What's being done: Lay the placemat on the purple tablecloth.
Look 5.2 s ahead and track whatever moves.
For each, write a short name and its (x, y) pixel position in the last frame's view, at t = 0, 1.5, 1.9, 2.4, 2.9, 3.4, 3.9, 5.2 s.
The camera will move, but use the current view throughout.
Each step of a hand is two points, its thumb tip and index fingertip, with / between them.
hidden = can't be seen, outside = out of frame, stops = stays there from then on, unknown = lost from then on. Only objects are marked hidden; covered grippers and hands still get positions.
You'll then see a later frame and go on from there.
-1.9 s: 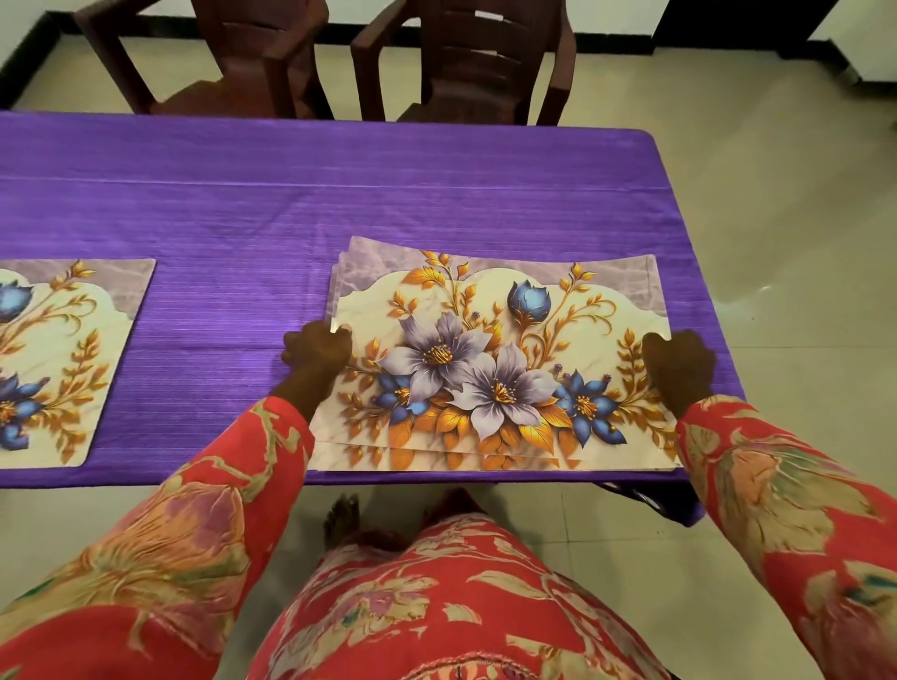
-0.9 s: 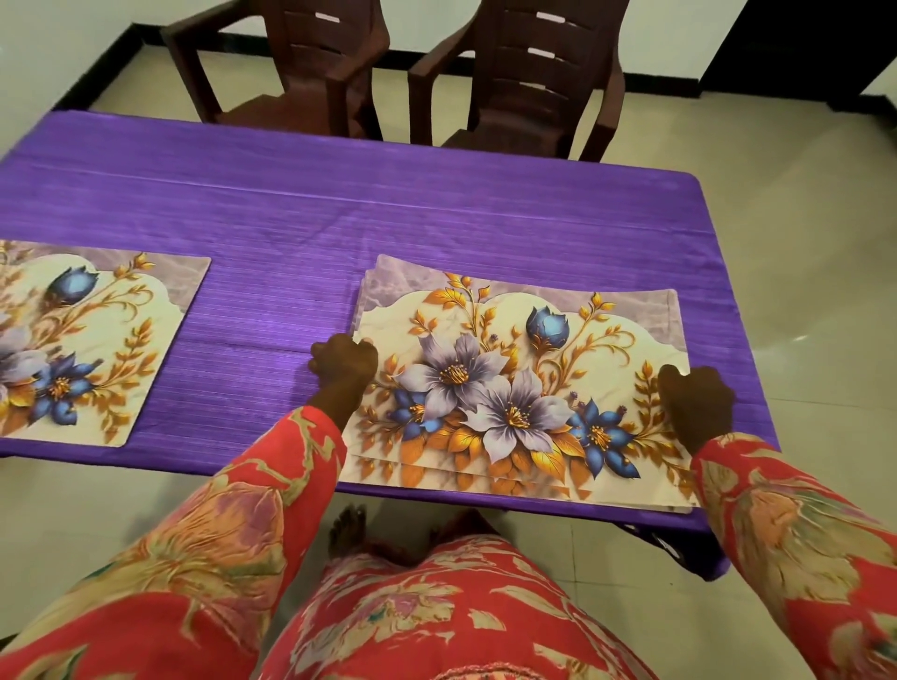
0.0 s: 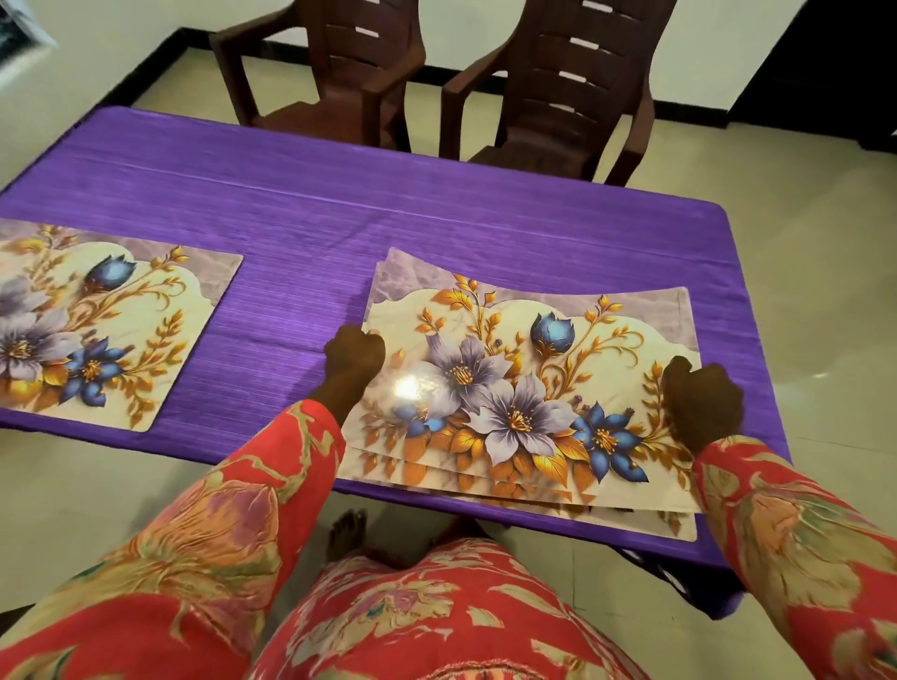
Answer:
floral placemat: (521, 386) (52, 276) outside outside outside outside outside (153, 103)
left hand: (368, 331)/(357, 338) outside outside outside outside outside outside (187, 42)/(207, 48)
right hand: (687, 358)/(700, 382) (227, 230)/(233, 217) (129, 196)/(128, 176) (19, 179)/(20, 145) outside outside outside/(29, 95) (106, 162)/(116, 187)

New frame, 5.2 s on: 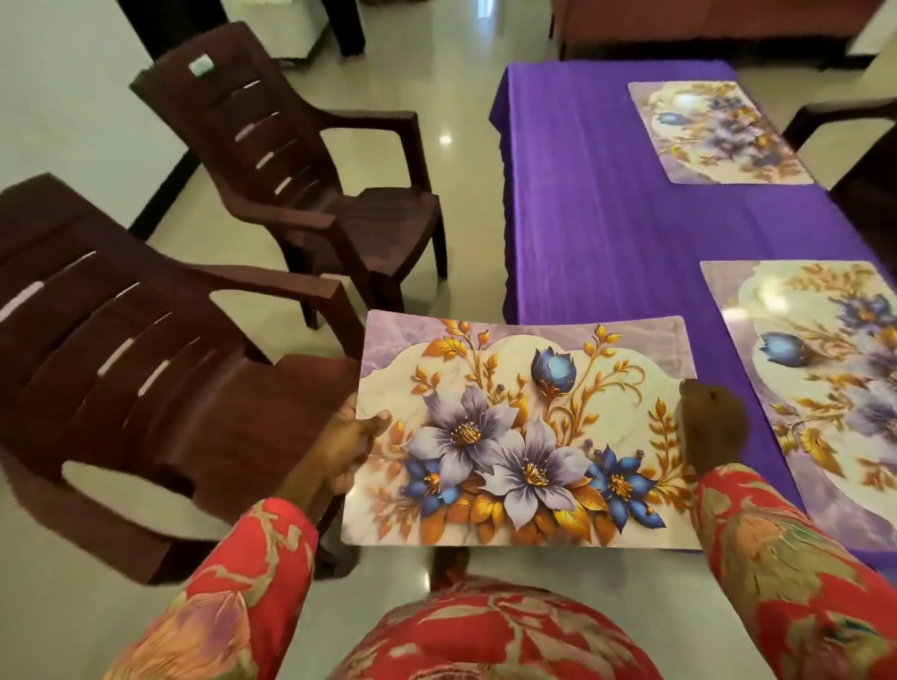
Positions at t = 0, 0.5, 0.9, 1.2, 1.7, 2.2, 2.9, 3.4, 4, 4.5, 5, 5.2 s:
floral placemat: (527, 428) (561, 371) (605, 348) (611, 338) (609, 354) (609, 358) (604, 340) (598, 306) (598, 303) (595, 297) stops
left hand: (389, 417)/(389, 394) (457, 307)/(461, 298) (537, 256)/(536, 248) (583, 244)/(581, 237) (611, 251)/(604, 248) (613, 256)/(604, 258) (604, 235)/(600, 241) (600, 212)/(607, 214) (612, 221)/(609, 217) (614, 212)/(605, 213) stops
right hand: (692, 383)/(688, 399) (743, 397)/(743, 418) (773, 439)/(780, 456) (736, 459)/(722, 474) (690, 489)/(689, 513) (693, 494)/(686, 514) (690, 462)/(684, 480) (675, 414)/(668, 432) (671, 410)/(669, 430) (658, 401)/(661, 431) (650, 401)/(650, 429) (646, 399)/(642, 426)

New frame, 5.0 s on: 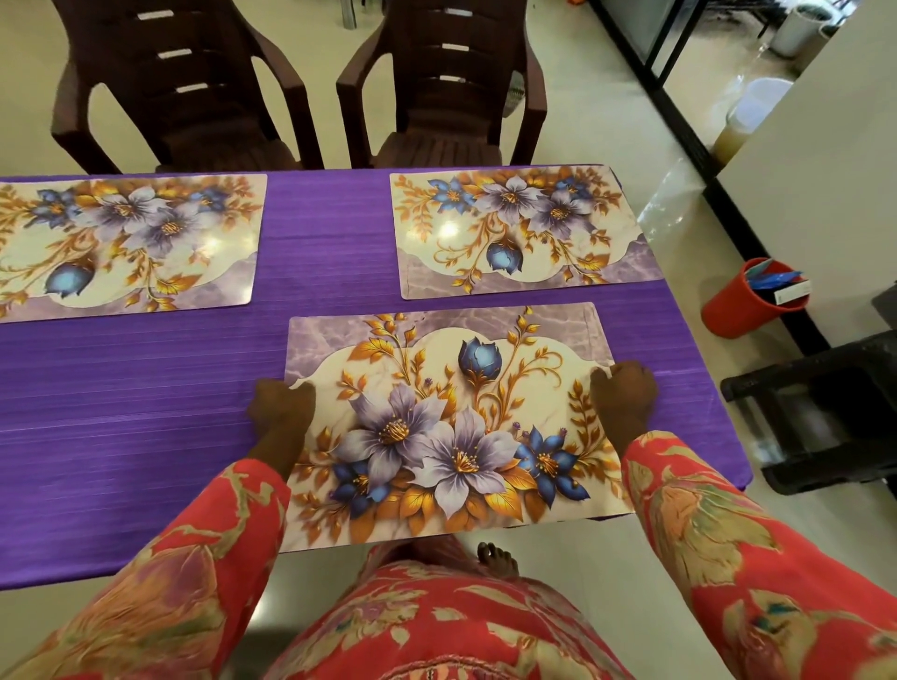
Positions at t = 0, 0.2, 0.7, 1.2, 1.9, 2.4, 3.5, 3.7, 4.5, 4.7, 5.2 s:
floral placemat: (454, 418) (455, 421) (449, 416) (409, 415) (190, 434) (33, 455) outside outside outside outside outside
left hand: (305, 382)/(282, 390) (305, 384)/(281, 391) (283, 381)/(268, 391) (225, 394)/(224, 394) outside outside outside outside outside outside outside
right hand: (599, 369)/(618, 373) (599, 373)/(618, 379) (595, 365)/(614, 369) (555, 348)/(559, 352) (352, 348)/(374, 357) (207, 366)/(217, 383) (138, 390)/(168, 383) (131, 394)/(164, 383) (107, 403)/(148, 390) (94, 404)/(135, 394) (92, 416)/(124, 398)

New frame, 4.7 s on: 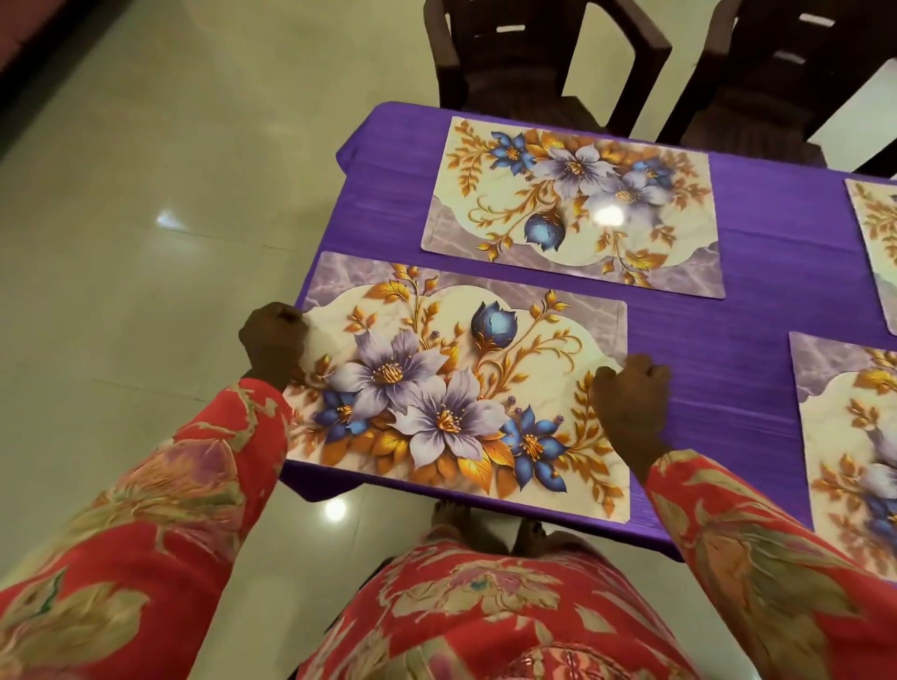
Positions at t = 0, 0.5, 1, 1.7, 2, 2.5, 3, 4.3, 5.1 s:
floral placemat: (575, 203) (575, 203) (575, 203) (575, 203) (575, 203) (575, 203) (569, 205) (549, 208) (549, 208)
left hand: (306, 319)/(303, 320) (298, 315)/(295, 304) (300, 315)/(294, 306) (310, 297)/(304, 285) (397, 266)/(394, 274) (479, 252)/(474, 237) (486, 251)/(479, 235) (528, 283)/(527, 261) (770, 409)/(739, 389)
right hand: (609, 370)/(633, 368) (610, 382)/(623, 369) (610, 388)/(625, 366) (623, 383)/(628, 372) (642, 350)/(649, 344) (655, 297)/(670, 279) (641, 289)/(658, 268) (676, 326)/(686, 327) (896, 442)/(874, 434)

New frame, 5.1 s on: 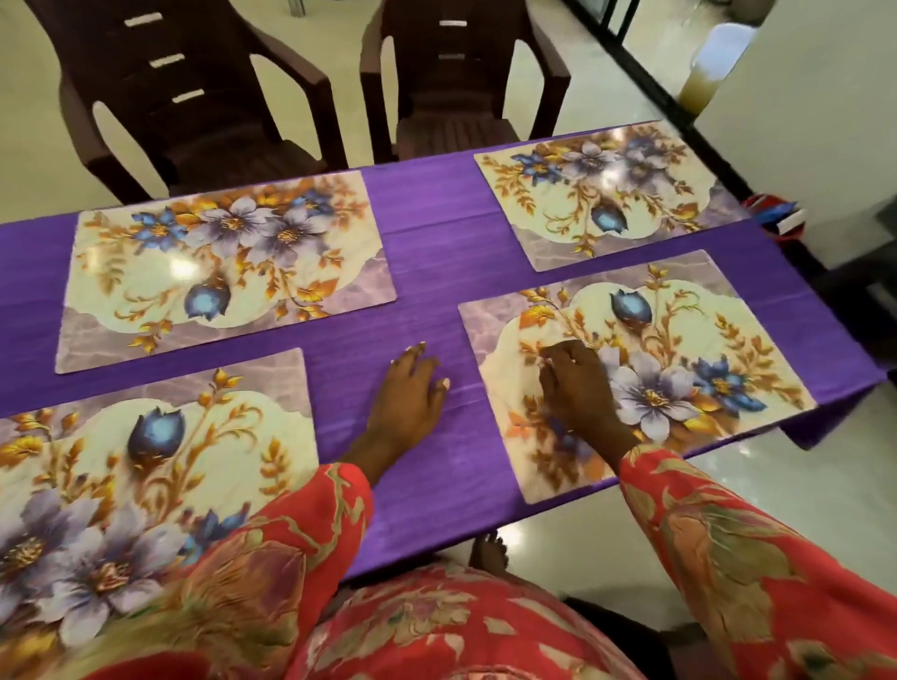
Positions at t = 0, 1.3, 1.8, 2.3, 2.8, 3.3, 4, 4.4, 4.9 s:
floral placemat: (605, 189) (605, 189) (605, 189) (605, 189) (589, 203) (585, 204) (568, 201) stops
floral placemat: (631, 365) (616, 369) (628, 369) (666, 342) stops
left hand: (445, 388)/(433, 375) (539, 425)/(493, 350) (592, 330)/(542, 302) (598, 265)/(563, 255) (605, 249)/(569, 250) (595, 255)/(563, 257) (626, 245)/(591, 245) (776, 238)/(743, 241) outside
right hand: (547, 367)/(545, 363) (660, 367)/(662, 337) (691, 337)/(688, 307) (670, 259)/(672, 236) (659, 240)/(653, 219) (659, 239)/(653, 216) (708, 230)/(702, 222) (821, 244)/(803, 239) outside

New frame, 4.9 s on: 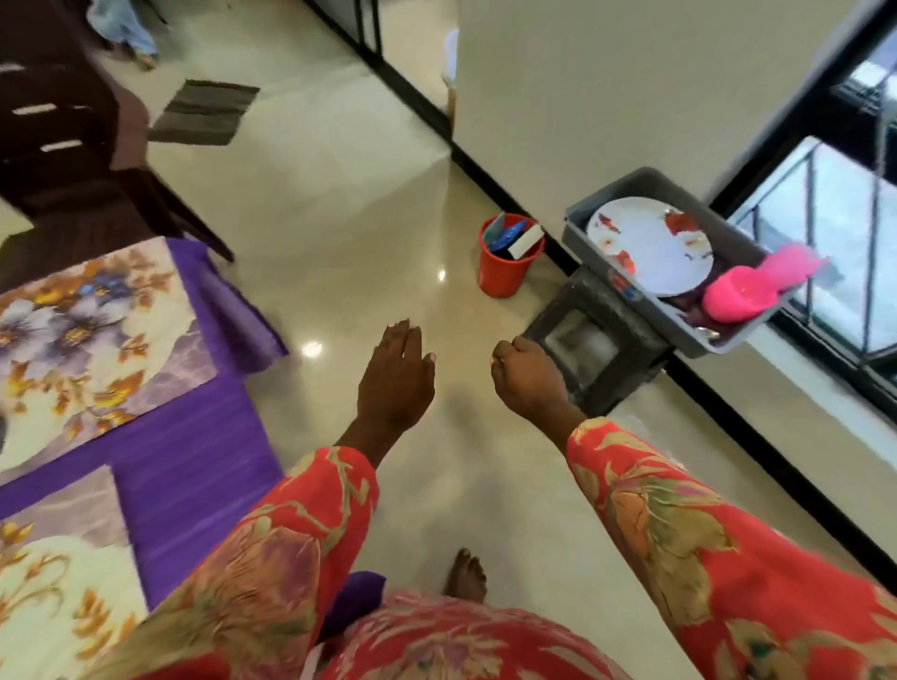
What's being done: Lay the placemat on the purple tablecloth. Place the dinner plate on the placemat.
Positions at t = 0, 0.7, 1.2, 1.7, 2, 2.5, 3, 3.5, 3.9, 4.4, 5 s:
stack of white rose-patterned dinner plates: (649, 245) (649, 245) (649, 245) (649, 245) (650, 245) (638, 264) (642, 254) (670, 221) (672, 201) (608, 220) (500, 291)
left hand: (426, 360)/(413, 332) (603, 272)/(594, 245) (623, 188)/(622, 177) (632, 198)/(622, 198) (637, 198)/(623, 200) (640, 206)/(631, 203) (656, 184)/(644, 186) (680, 143)/(652, 150) (696, 103)/(656, 148) (643, 145)/(633, 166) (571, 236)/(557, 252)
right hand: (497, 358)/(502, 357) (661, 320)/(661, 322) (668, 249)/(669, 249) (690, 262)/(690, 267) (685, 272)/(689, 288) (685, 280)/(691, 303) (689, 280)/(693, 296) (744, 237)/(755, 255) (767, 212)/(772, 231) (675, 249)/(679, 272) (483, 345)/(482, 365)

